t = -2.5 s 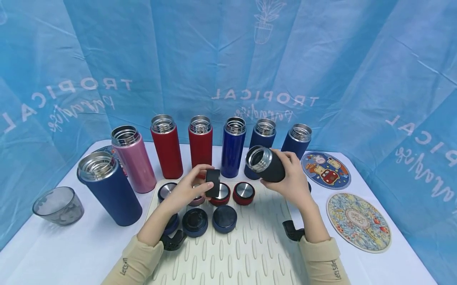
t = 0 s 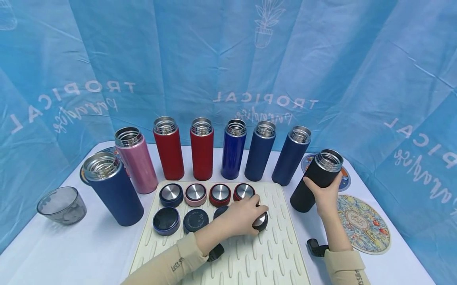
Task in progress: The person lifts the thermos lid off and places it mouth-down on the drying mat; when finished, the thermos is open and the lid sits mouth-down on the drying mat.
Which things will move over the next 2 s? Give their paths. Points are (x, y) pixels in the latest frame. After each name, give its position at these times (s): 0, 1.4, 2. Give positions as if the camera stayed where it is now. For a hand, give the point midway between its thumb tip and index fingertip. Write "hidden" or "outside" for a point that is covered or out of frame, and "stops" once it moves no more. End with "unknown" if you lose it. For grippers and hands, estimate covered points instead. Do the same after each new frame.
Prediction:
right hand: (314, 170) (316, 169) (302, 162)

